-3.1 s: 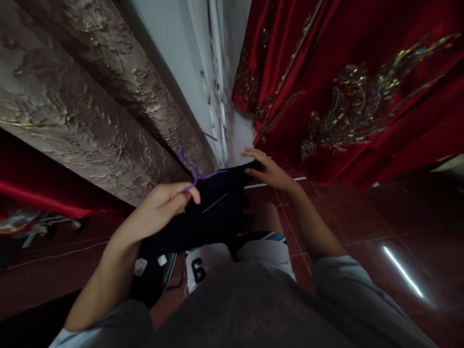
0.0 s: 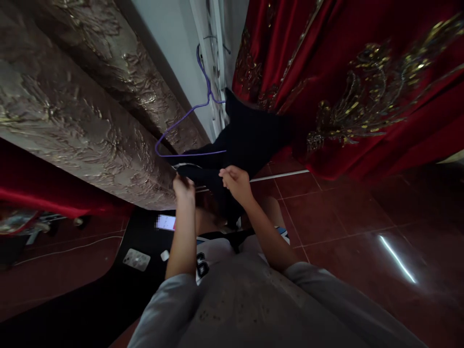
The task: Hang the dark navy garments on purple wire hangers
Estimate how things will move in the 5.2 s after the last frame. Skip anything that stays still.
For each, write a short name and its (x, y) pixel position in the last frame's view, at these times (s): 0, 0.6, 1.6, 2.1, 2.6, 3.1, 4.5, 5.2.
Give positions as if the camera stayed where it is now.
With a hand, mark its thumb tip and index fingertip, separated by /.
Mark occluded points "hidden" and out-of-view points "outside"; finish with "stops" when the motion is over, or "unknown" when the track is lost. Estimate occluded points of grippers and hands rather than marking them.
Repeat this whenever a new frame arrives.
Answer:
dark navy garment: (243, 150) (229, 184) (242, 169) (238, 161) (244, 150) (222, 169) (232, 157) (231, 155)
purple wire hanger: (210, 104) (210, 104) (214, 103) (211, 102) (195, 100) (166, 128) (227, 99) (227, 99)
right hand: (222, 170)/(222, 178) (225, 149)/(217, 147) (297, 124)/(296, 128) unknown

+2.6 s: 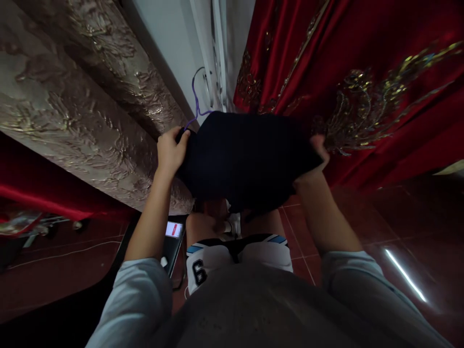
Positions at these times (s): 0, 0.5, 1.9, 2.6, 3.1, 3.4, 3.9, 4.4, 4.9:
dark navy garment: (243, 159) (221, 177) (232, 165) (231, 163) (229, 162) (227, 160) (232, 163) (233, 159) (245, 168)
purple wire hanger: (198, 114) (171, 138) (227, 116) stops
left hand: (189, 133)/(187, 138) (179, 125)/(186, 131) (209, 193)/(208, 188) (234, 202)/(235, 202) (231, 202)/(233, 199) (233, 199)/(234, 200) (234, 154)/(235, 150) unknown

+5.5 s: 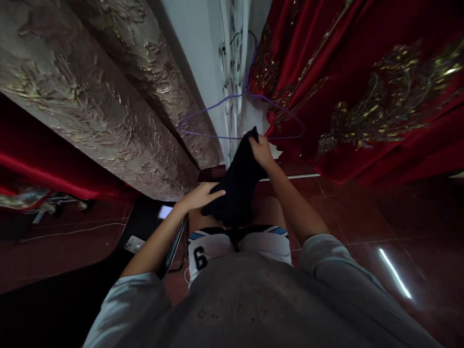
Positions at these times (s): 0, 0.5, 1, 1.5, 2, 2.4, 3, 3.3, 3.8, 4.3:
dark navy garment: (238, 184) (241, 174) (242, 175) (257, 158) (251, 159) (259, 140) (220, 193) (229, 169) (246, 159) (241, 151)
purple wire hanger: (244, 100) (244, 100) (256, 97) (243, 94) (244, 95) (280, 49) (201, 169) (208, 111) (235, 94) (233, 97)
left hand: (222, 191)/(220, 195) (199, 155)/(195, 161) (205, 135)/(207, 128) (203, 117)/(200, 115) (208, 115)/(208, 109) (220, 111)/(216, 97) (206, 172)/(205, 179) (186, 136)/(178, 120) (225, 170)/(228, 166) (234, 178)/(214, 166)
right hand: (249, 134)/(250, 141) (267, 144)/(273, 153) (270, 151)/(267, 142) unknown

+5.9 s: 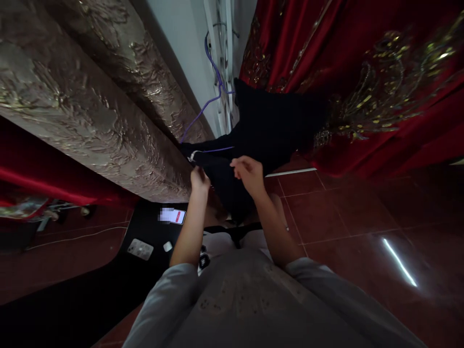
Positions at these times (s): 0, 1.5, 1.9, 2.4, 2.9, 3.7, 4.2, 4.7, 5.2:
dark navy garment: (243, 145) (226, 178) (226, 173) (245, 157) (239, 154) (225, 217) (230, 150) (231, 152) (232, 148)
purple wire hanger: (221, 95) (221, 95) (226, 96) (220, 94) (221, 95) (222, 165) (233, 73) (236, 93) (236, 93)
right hand: (232, 160)/(232, 168) (239, 139)/(249, 150) (255, 143)/(257, 148) (305, 116)/(306, 121) (307, 107)/(273, 121) (223, 166)/(225, 136) (264, 121)/(280, 79) (242, 168)/(252, 152) (237, 180)/(244, 190)

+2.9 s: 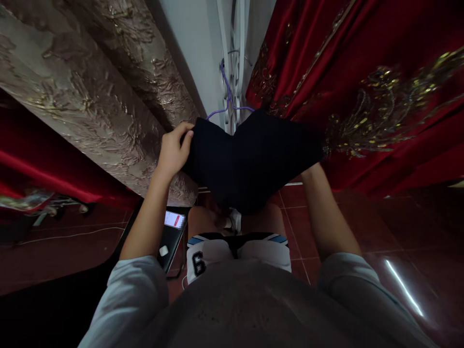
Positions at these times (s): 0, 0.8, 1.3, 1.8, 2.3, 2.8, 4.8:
dark navy garment: (243, 162) (226, 222) (235, 158) (235, 161) (236, 156) (236, 154) (241, 160)
purple wire hanger: (230, 108) (227, 172) (242, 90) (243, 106) stops
left hand: (195, 131)/(198, 129) (245, 156)/(247, 157) unknown
right hand: (308, 124)/(276, 134) (227, 173)/(230, 145) (268, 133)/(285, 98) (245, 177)/(255, 162) (239, 187)/(245, 197) (245, 190)/(245, 189) (245, 171)/(244, 175)

